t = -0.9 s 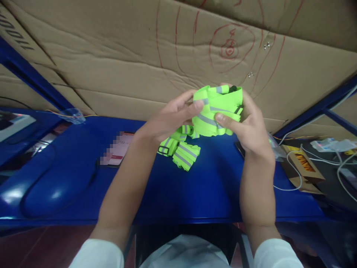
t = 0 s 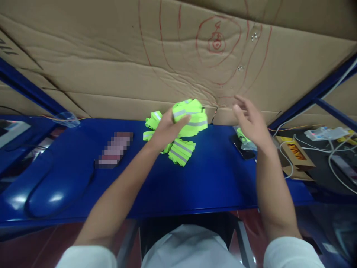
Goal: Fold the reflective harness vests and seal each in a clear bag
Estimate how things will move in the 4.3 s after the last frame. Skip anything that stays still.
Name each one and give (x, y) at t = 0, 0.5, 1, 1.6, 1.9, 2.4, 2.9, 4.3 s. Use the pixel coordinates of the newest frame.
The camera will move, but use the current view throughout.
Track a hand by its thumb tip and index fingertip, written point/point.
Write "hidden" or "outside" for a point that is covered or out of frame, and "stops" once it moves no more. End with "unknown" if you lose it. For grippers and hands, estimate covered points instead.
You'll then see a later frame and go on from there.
neon green reflective harness vest: (190, 118) (169, 130) (168, 130) (167, 130) (168, 131) (190, 158) (184, 161) (191, 172)
clear zip bag: hidden (267, 140) (265, 142) (286, 127) (276, 105) (213, 132) (207, 154) (209, 135)
left hand: (192, 115)/(189, 108) (166, 128)/(164, 124) (166, 130)/(165, 127) (165, 130)/(165, 127) (166, 130)/(166, 125) (186, 155)/(189, 150) (180, 156)/(180, 155) (194, 171)/(195, 165)
right hand: (235, 108)/(234, 97) (258, 138)/(269, 131) (261, 143)/(268, 143) (284, 139)/(292, 130) (292, 128)/(297, 122) (216, 140)/(213, 146) (217, 138)/(215, 140) (206, 158)/(205, 156)

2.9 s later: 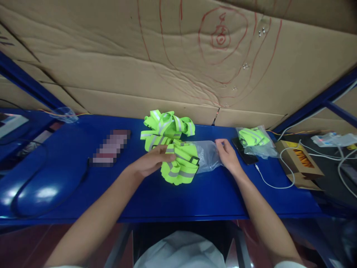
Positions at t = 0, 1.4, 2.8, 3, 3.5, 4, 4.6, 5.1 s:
neon green reflective harness vest: (180, 163) (188, 175) (188, 158) (189, 158) (189, 159) (188, 158) (189, 157) (185, 155)
clear zip bag: (207, 156) (209, 136) (189, 133) (190, 135) (187, 129) (189, 131) (193, 134) (195, 130)
left hand: (176, 157)/(177, 156) (191, 174)/(193, 167) (185, 149)/(185, 142) (179, 144)/(185, 142) (188, 153)/(186, 142) (186, 150)/(185, 139) (186, 148)/(186, 146) (181, 143)/(186, 143)
right hand: (218, 139)/(215, 142) (204, 160)/(204, 158) (194, 169)/(198, 151) (195, 167)/(199, 149) (198, 167)/(201, 144) (206, 157)/(203, 149) (203, 161)/(199, 152) (189, 172)/(191, 157)

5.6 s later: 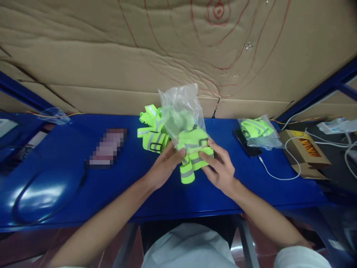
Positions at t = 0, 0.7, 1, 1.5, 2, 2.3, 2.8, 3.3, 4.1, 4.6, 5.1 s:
neon green reflective harness vest: (194, 152) (181, 159) (177, 159) (174, 155) (177, 149) (179, 148) (180, 150) (182, 147) (179, 148) (180, 148) (189, 167)
clear zip bag: (182, 113) (178, 127) (177, 130) (173, 127) (177, 133) (179, 137) (177, 140) (180, 143) (180, 145) (179, 146) (189, 165)
left hand: (186, 149)/(187, 137) (185, 150)/(196, 150) (185, 148)/(195, 149) (181, 147)/(187, 146) (184, 150)/(189, 148) (190, 156)/(193, 150) (181, 148)/(193, 149) (193, 156)/(200, 152) (190, 153)/(200, 154) (181, 187)/(186, 179) (197, 176)/(200, 147)
right hand: (201, 166)/(199, 156) (191, 170)/(184, 171) (188, 177)/(179, 173) (172, 196)/(170, 171) (191, 169)/(179, 163) (193, 166)/(178, 159) (178, 181)/(177, 162) (189, 165)/(187, 163) (186, 168)/(185, 150) (201, 158)/(190, 146) (198, 165)/(189, 156)

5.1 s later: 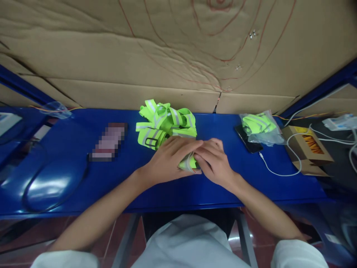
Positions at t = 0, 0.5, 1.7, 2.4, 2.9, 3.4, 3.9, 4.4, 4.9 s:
neon green reflective harness vest: (188, 162) (186, 165) (181, 174) (178, 172) (178, 177) (183, 173) (184, 171) (185, 174) (186, 181)
clear zip bag: (188, 160) (186, 163) (181, 170) (180, 167) (179, 172) (183, 168) (185, 167) (185, 171) (186, 178)
left hand: (196, 171)/(198, 142) (193, 169)/(195, 137) (188, 161)/(195, 143) (185, 148)/(186, 148) (186, 149)/(186, 150) (183, 144)/(188, 146) (181, 142)/(188, 144) (183, 145)/(190, 148) (188, 151)/(195, 153)
right hand: (196, 160)/(187, 151) (194, 168)/(192, 142) (202, 171)/(195, 157) (208, 154)/(207, 150) (197, 161)/(197, 153) (203, 152)/(205, 155) (203, 152)/(205, 154) (200, 154)/(204, 158) (197, 159)/(201, 161)

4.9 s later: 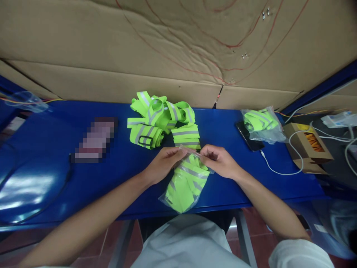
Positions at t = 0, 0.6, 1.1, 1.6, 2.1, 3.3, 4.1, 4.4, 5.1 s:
neon green reflective harness vest: (186, 184) (186, 189) (182, 196) (180, 192) (183, 193) (183, 194) (186, 192) (191, 180) (230, 135)
clear zip bag: (186, 180) (186, 185) (183, 191) (181, 188) (184, 189) (184, 190) (187, 189) (190, 175) (229, 133)
left hand: (188, 151)/(195, 152) (196, 161)/(195, 159) (196, 163)/(194, 166) (193, 161)/(194, 161) (193, 159)/(195, 164) (193, 161)/(192, 162) (192, 158)/(191, 163) (180, 142)/(185, 144) (188, 155)/(191, 154)
right hand: (198, 160)/(202, 161) (196, 159)/(199, 161) (194, 163)/(195, 163) (194, 162)/(197, 163) (196, 164)/(199, 165) (194, 163)/(196, 164) (193, 163)/(196, 164) (203, 154)/(201, 154) (248, 119)/(245, 119)

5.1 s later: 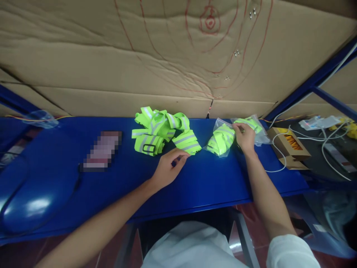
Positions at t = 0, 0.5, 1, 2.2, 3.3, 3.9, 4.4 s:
neon green reflective harness vest: (221, 139) (222, 134) (228, 132) stops
clear zip bag: (221, 138) (222, 132) (227, 130) stops
neon green reflective harness vest: (187, 142) (188, 145) (184, 150) (171, 144) (257, 123) (208, 155) (207, 160)
left hand: (187, 157)/(189, 157) (189, 158)/(183, 135) (189, 165)/(180, 135) (157, 144)/(173, 134) (202, 185)/(203, 164) (185, 154)/(180, 146) (182, 161)/(183, 155)
right hand: (236, 125)/(233, 125) (230, 125)/(230, 119) (197, 145)/(187, 146) (202, 152)/(194, 146) (342, 60)/(328, 36) (193, 187)/(195, 163) (192, 198)/(186, 179)

